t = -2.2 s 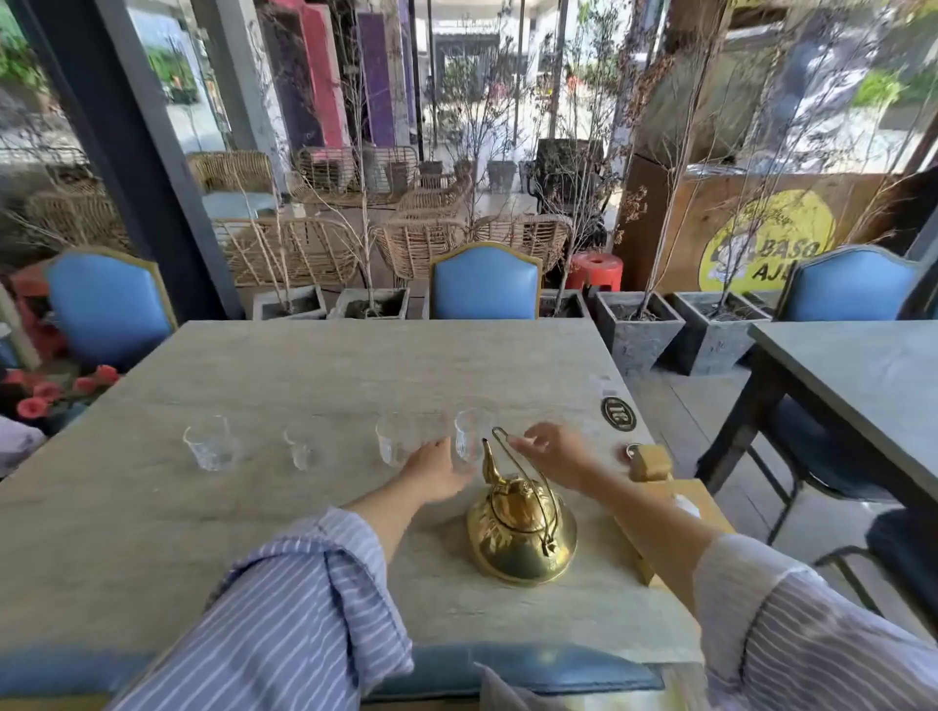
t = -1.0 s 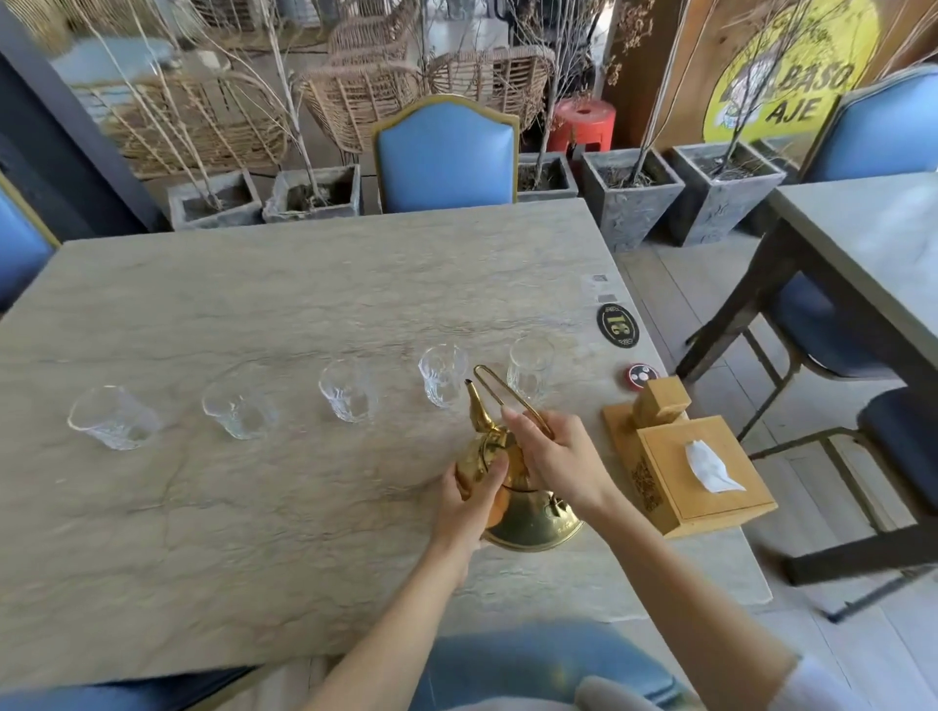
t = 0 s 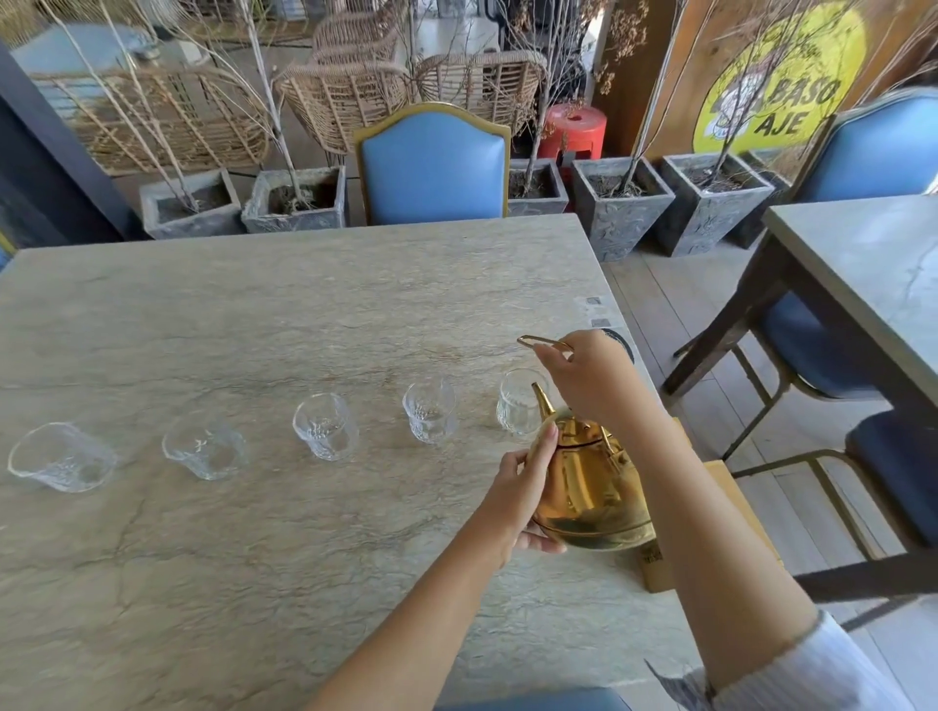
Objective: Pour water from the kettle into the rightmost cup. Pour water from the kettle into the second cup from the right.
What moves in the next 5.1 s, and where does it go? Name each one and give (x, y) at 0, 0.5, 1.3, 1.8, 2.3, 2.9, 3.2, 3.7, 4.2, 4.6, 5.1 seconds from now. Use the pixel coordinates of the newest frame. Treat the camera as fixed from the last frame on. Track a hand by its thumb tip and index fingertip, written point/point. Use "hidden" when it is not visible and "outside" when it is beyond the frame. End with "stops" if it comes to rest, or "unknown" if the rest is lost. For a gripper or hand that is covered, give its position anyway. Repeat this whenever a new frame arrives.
golden kettle: (591, 484) (608, 486) (639, 488) (628, 487) (601, 491) (520, 489) (514, 491) (526, 474) (541, 463) (546, 455) (551, 455)
left hand: (555, 423)/(547, 462) (571, 425)/(565, 470) (599, 421)/(595, 470) (598, 427)/(585, 472) (579, 437)/(539, 458) (486, 431)/(486, 442) (477, 430)/(499, 450) (484, 421)/(527, 458) (496, 411)/(544, 452) (499, 402)/(551, 448) (500, 401)/(565, 447)
right hand: (540, 338)/(560, 372) (542, 335)/(570, 372) (552, 318)/(582, 338) (555, 325)/(582, 345) (550, 358)/(577, 383) (451, 362)/(470, 383) (434, 358)/(478, 387) (429, 339)/(478, 363) (432, 329)/(480, 347) (428, 316)/(478, 330) (428, 304)/(481, 319)

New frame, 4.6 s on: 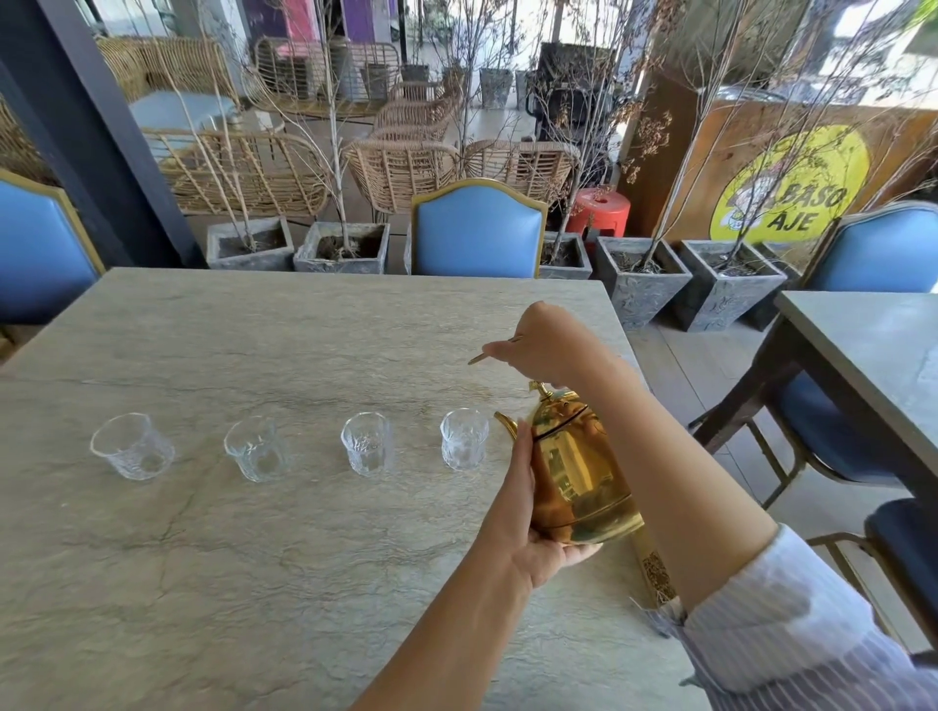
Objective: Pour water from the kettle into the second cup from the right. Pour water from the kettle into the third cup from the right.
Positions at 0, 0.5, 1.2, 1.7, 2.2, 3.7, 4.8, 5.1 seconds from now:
golden kettle: (580, 469) (587, 465) (554, 497) (507, 503) (456, 491) (451, 452) (444, 476) (419, 492)
left hand: (543, 419)/(582, 470) (547, 414)/(595, 468) (532, 446)/(542, 473) (482, 453)/(468, 469) (420, 451)/(450, 469) (405, 419)/(465, 445) (406, 435)/(441, 463) (388, 449)/(420, 471)
right hand: (488, 343)/(531, 356) (491, 332)/(536, 346) (504, 368)/(537, 399) (460, 384)/(483, 417) (388, 373)/(414, 396) (344, 359)/(375, 355) (362, 363)/(395, 392) (352, 369)/(376, 394)

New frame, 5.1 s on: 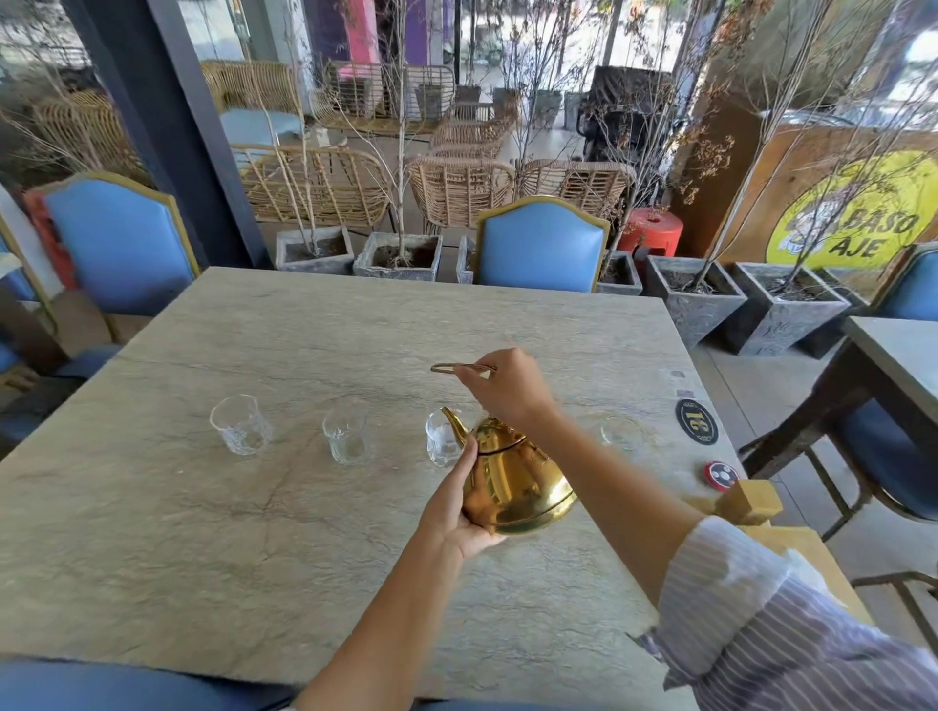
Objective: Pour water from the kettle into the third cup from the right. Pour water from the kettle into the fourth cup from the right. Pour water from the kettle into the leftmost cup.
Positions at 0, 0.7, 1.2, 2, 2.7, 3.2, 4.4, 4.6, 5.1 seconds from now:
golden kettle: (513, 479) (409, 462) (398, 451) (388, 439) (380, 428) (378, 459) (277, 420) (269, 415) (268, 407)
left hand: (487, 438)/(508, 462) (380, 421)/(410, 449) (368, 416)/(409, 448) (358, 400)/(413, 438) (346, 388)/(411, 427) (351, 414)/(399, 448) (241, 392)/(290, 412) (229, 384)/(289, 409) (225, 378)/(289, 407)
right hand: (460, 363)/(475, 387) (349, 357)/(368, 371) (331, 356)/(358, 376) (317, 347)/(336, 345) (306, 331)/(325, 328) (315, 351)/(349, 375) (191, 333)/(225, 344) (183, 339)/(207, 344) (183, 337)/(203, 337)

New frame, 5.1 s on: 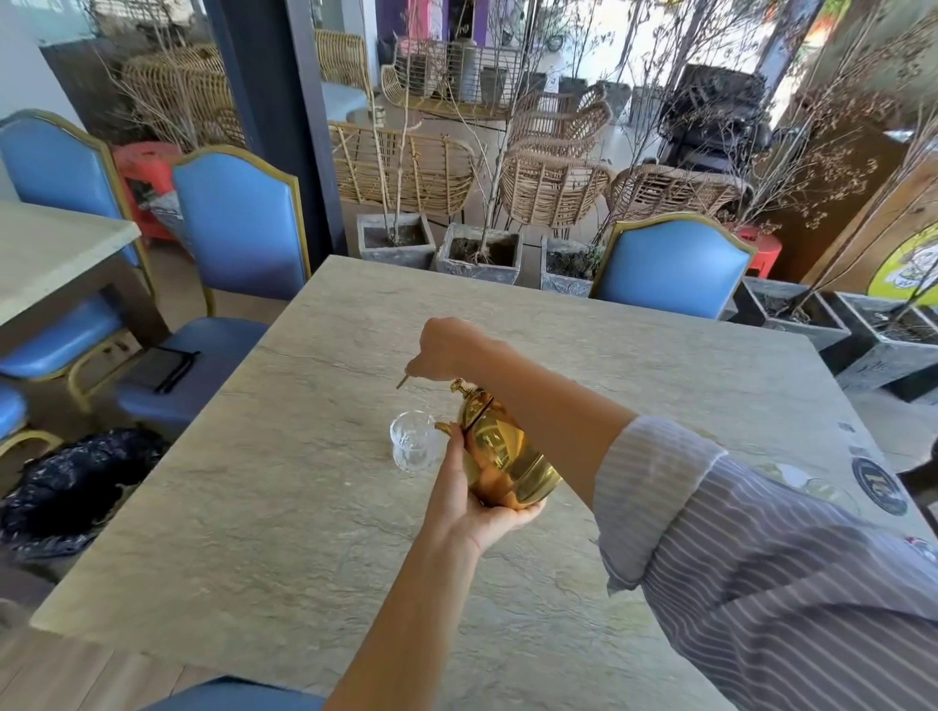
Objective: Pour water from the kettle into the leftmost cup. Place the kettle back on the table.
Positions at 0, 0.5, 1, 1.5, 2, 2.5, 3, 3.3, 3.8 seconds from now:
golden kettle: (507, 449) (513, 445) (518, 441) (518, 459) (529, 499) (669, 599) (826, 704) (850, 701) (864, 688)
left hand: (474, 415)/(518, 447) (478, 416)/(524, 452) (480, 410)/(530, 448) (484, 420)/(519, 452) (496, 458)/(511, 469) (643, 551)/(578, 537) (815, 672)/(744, 669) (850, 673)/(731, 633) (880, 674)/(756, 633)
right hand: (414, 360)/(434, 362) (419, 361)/(436, 362) (420, 351)/(436, 348) (425, 357)/(455, 368) (479, 382)/(498, 403) (652, 497)/(710, 529) (834, 617)/(889, 649) (873, 627)/(928, 661) (878, 624)/(935, 655)

